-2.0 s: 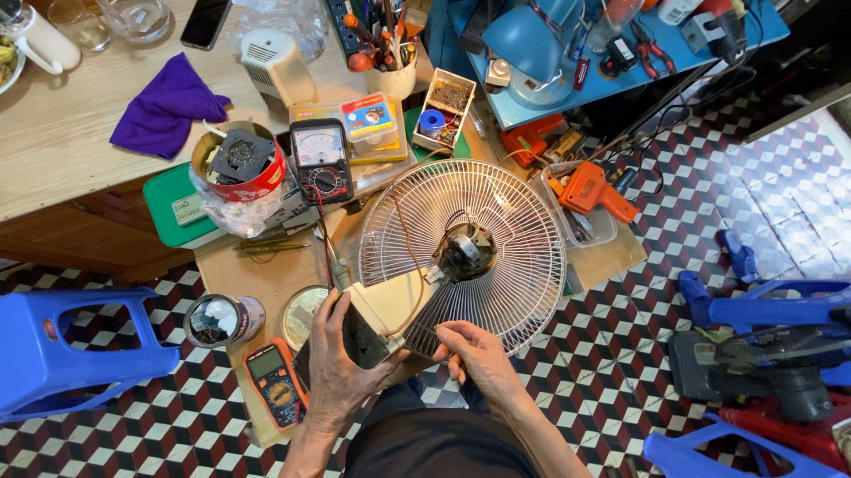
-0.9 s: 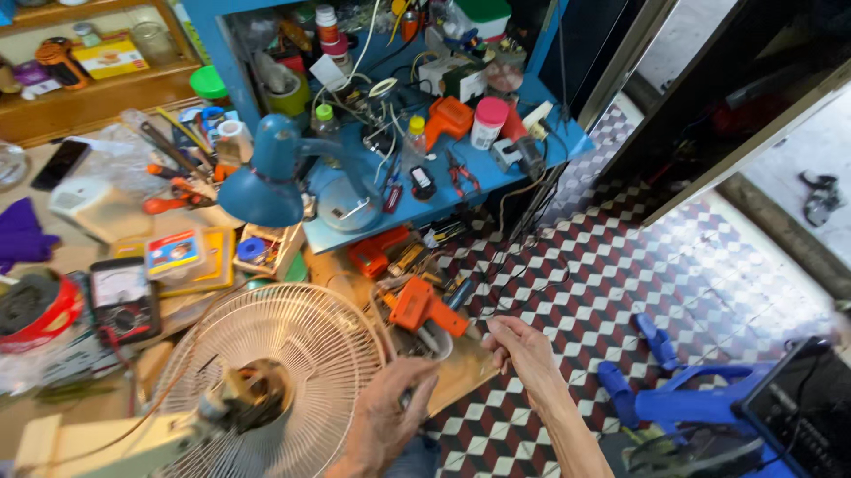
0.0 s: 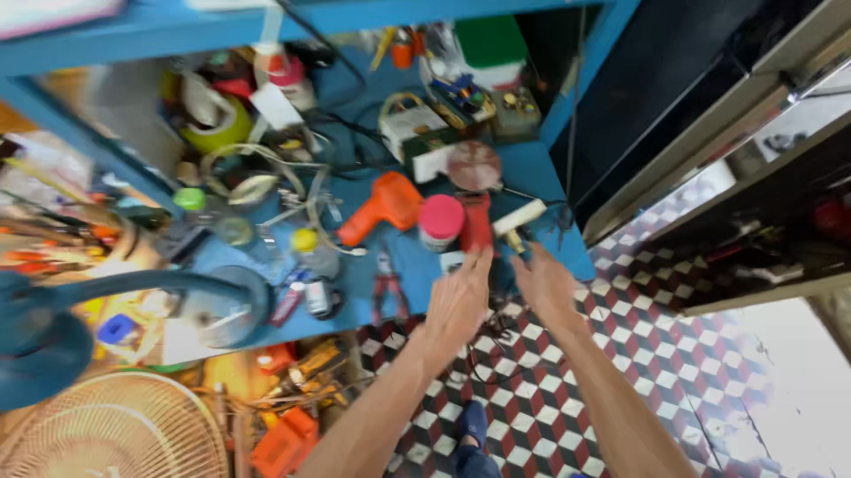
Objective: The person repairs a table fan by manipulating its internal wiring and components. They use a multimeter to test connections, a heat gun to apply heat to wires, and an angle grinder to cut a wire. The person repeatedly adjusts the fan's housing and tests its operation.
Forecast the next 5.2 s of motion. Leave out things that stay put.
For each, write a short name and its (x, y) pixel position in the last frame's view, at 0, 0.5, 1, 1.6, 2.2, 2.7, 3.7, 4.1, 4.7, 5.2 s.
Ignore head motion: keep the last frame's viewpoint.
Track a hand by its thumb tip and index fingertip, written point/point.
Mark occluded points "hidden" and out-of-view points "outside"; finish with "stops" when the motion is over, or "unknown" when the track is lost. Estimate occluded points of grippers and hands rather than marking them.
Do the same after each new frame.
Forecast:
table fan with wire guard: (113, 445) (113, 445) (113, 445) (113, 445) (113, 445) (113, 445) (113, 445) outside (229, 448) outside
brown power cord with plug: (516, 242) (532, 252) (502, 322) (203, 418) outside outside outside outside outside outside
left hand: (478, 280)/(484, 249) (477, 262)/(480, 224) (508, 346)/(496, 335) outside outside outside outside outside outside outside
right hand: (512, 256)/(529, 245) (508, 276)/(516, 275) (543, 262)/(535, 263) (442, 280)/(428, 258) outside outside outside outside (110, 471)/outside outside

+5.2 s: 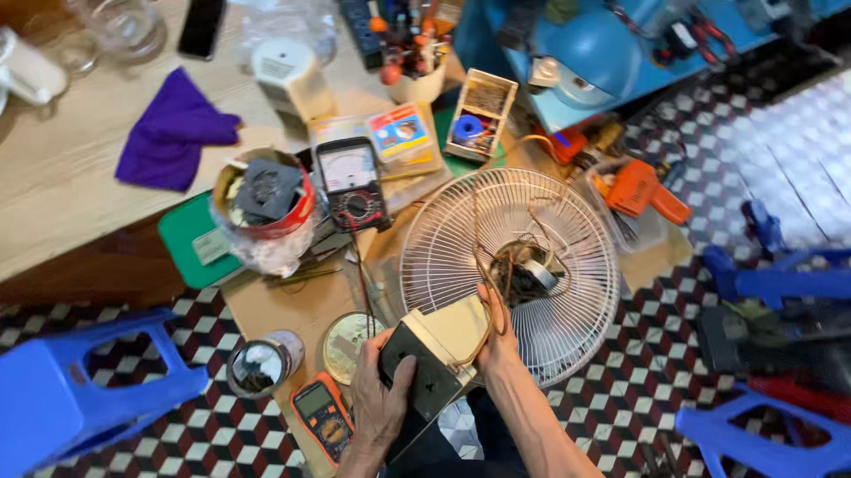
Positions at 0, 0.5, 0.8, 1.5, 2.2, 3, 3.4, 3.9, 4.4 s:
table fan with wire guard: (499, 292) (567, 364) outside outside outside outside outside outside outside
brown power cord with plug: (499, 266) (584, 358) outside outside outside outside outside outside hidden
left hand: (408, 355)/(392, 333) (438, 452)/(429, 399) outside outside outside outside outside outside outside
right hand: (492, 288)/(480, 283) (569, 398)/(535, 389) outside outside outside outside outside outside outside

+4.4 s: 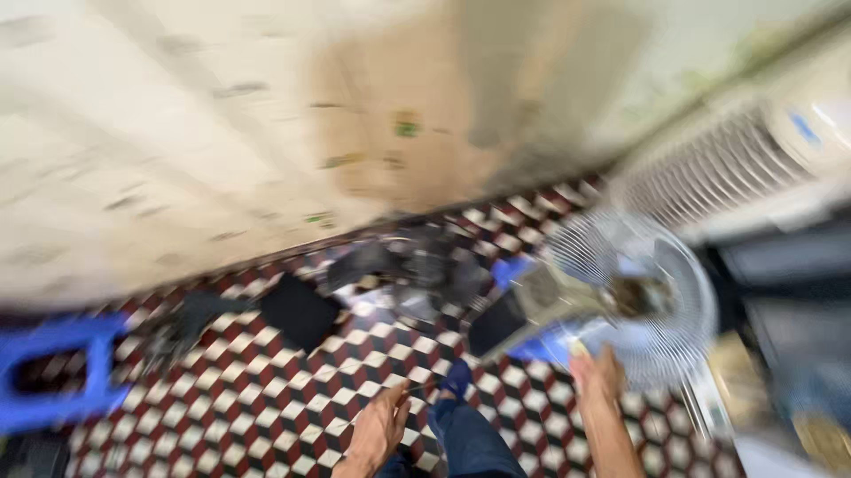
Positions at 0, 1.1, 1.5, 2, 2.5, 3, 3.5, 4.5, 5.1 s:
left hand: (414, 402)/(412, 375) outside outside outside outside outside outside outside outside
right hand: (604, 330)/(581, 340) outside outside outside outside outside outside outside outside

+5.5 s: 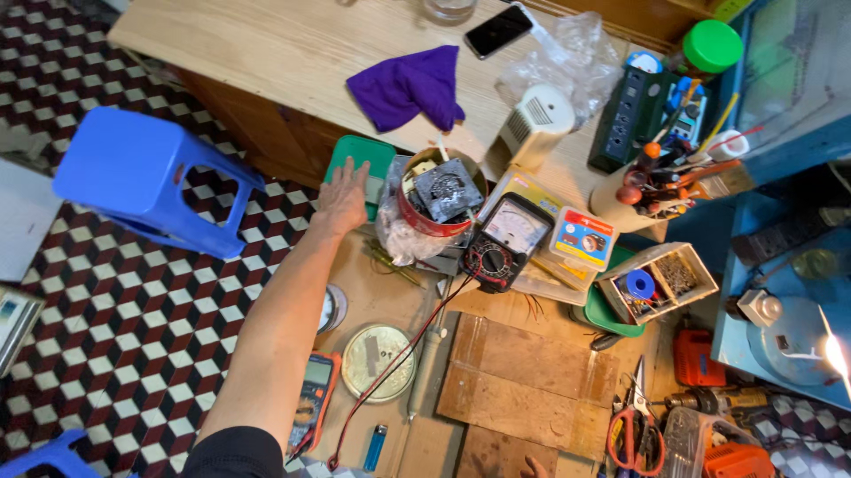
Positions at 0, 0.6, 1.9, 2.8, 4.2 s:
orange soldering gun: (734, 462) (734, 462) (734, 462) (734, 462) outside
small pale labelled box: (371, 190) (427, 337) (407, 435) (429, 454) (429, 454)
left hand: (364, 207)/(372, 150) (424, 356)/(424, 307) (391, 428)/(388, 412) (440, 432)/(441, 433) outside
right hand: (499, 424)/(515, 403) (513, 398)/(494, 385) (562, 476)/(552, 456) outside outside/(739, 467)

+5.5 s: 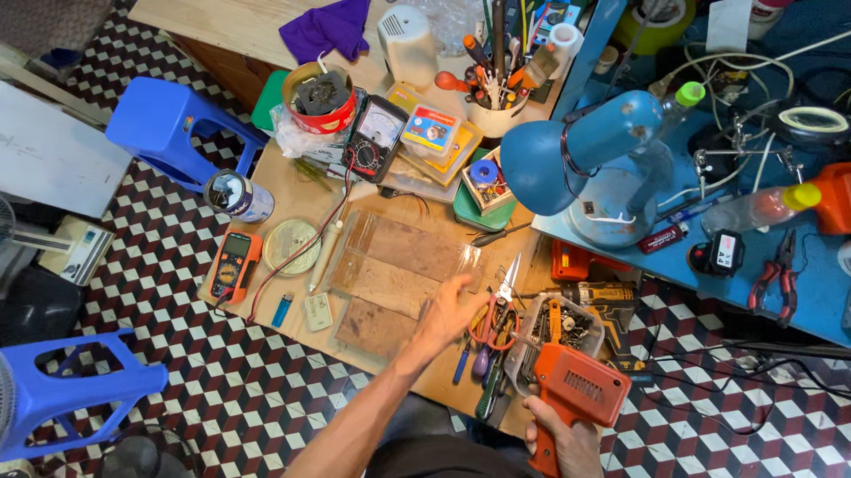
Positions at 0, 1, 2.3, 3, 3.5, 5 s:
orange soldering gun: (578, 388) (486, 366) (437, 288) (424, 257) (424, 258) (414, 261)
small wooden parts box: (489, 182) (446, 267) (430, 281) (428, 267) (427, 276) (427, 276)
blue solder spool: (484, 173) (426, 269) (433, 306) (435, 304) (434, 307) (387, 327)
left hand: (488, 294)/(473, 276) (435, 300)/(436, 246) (417, 271)/(409, 250) (433, 322)/(433, 293) (433, 325)/(434, 295) (400, 304)/(405, 320)
right hand: (531, 402)/(538, 389) (484, 413)/(488, 422) (443, 336)/(453, 340) (442, 307)/(449, 314) (443, 308)/(448, 324) (439, 314)/(448, 321)

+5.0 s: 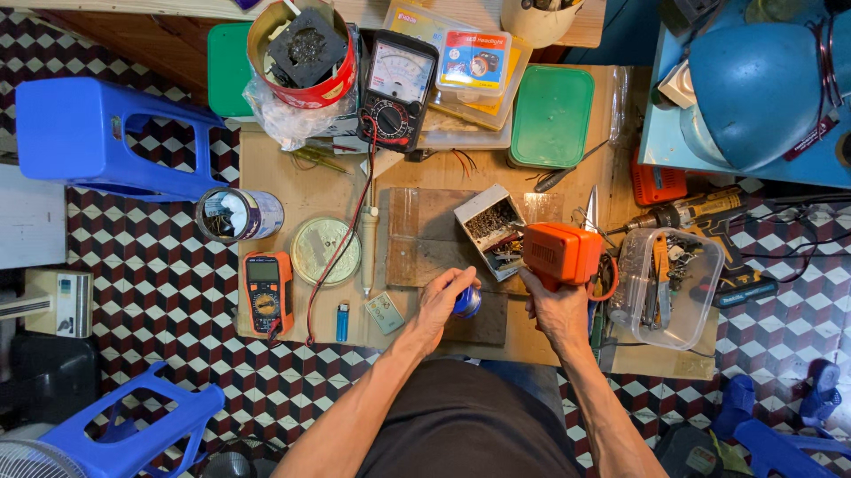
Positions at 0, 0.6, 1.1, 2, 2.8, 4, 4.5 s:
orange soldering gun: (561, 254) (564, 264) (564, 266) (570, 272) (647, 338) (685, 349) (697, 338)
blue solder spool: (465, 301) (453, 307) (455, 310) (455, 300) (484, 306) (492, 313) (496, 313)
left hand: (470, 272)/(476, 285) (464, 275)/(470, 263) (471, 280)/(474, 269) (475, 258)/(479, 256) (507, 264)/(516, 256) (517, 275)/(523, 266) (520, 276)/(527, 269)
right hand: (522, 271)/(529, 274) (525, 282)/(531, 287) (525, 282)/(530, 288) (529, 289)/(534, 290) (592, 336)/(597, 317) (623, 333)/(628, 312) (630, 333)/(635, 314)

